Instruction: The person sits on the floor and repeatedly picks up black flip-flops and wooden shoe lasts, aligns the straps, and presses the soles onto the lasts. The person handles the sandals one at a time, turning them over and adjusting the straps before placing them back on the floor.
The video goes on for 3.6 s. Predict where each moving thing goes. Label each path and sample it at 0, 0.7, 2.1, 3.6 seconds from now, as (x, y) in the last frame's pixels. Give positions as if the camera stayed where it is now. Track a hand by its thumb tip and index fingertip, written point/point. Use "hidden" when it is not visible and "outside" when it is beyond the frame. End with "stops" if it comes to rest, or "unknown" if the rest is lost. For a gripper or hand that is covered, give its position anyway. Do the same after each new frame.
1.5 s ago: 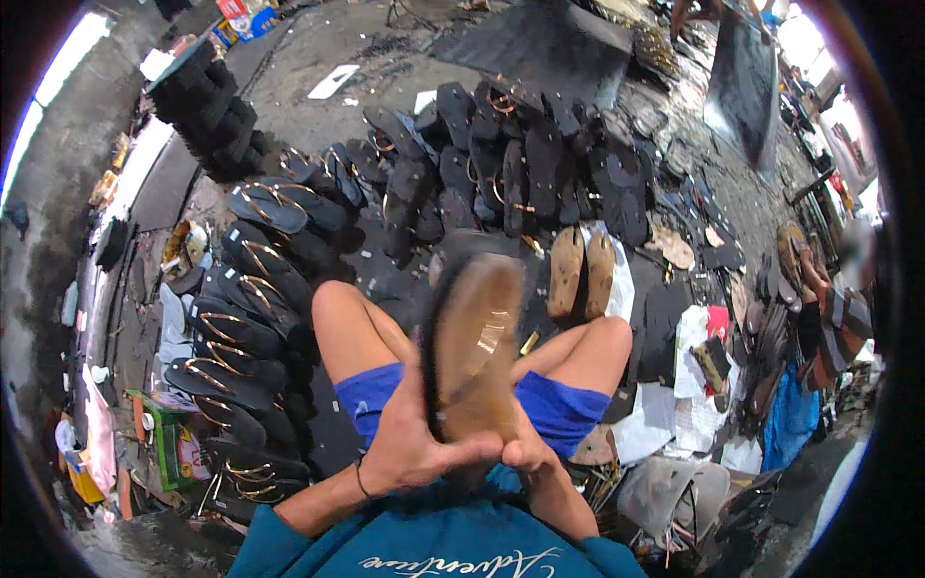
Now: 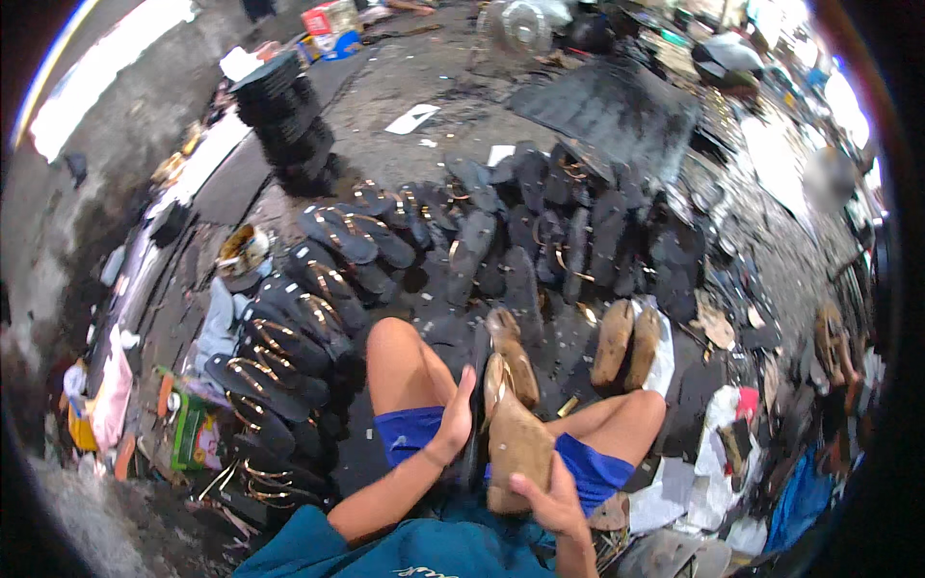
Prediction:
wooden shoe last: (516, 436) (575, 360) (575, 360) (453, 383)
black flip-flop with gold straps: hidden hidden (476, 489) (426, 371)
left hand: (454, 366)/(480, 364) (317, 326)/(314, 314) (459, 518)/(471, 500) (418, 366)/(464, 360)
right hand: (513, 478)/(531, 444) (653, 260)/(659, 248) (500, 530)/(485, 499) (450, 431)/(484, 389)

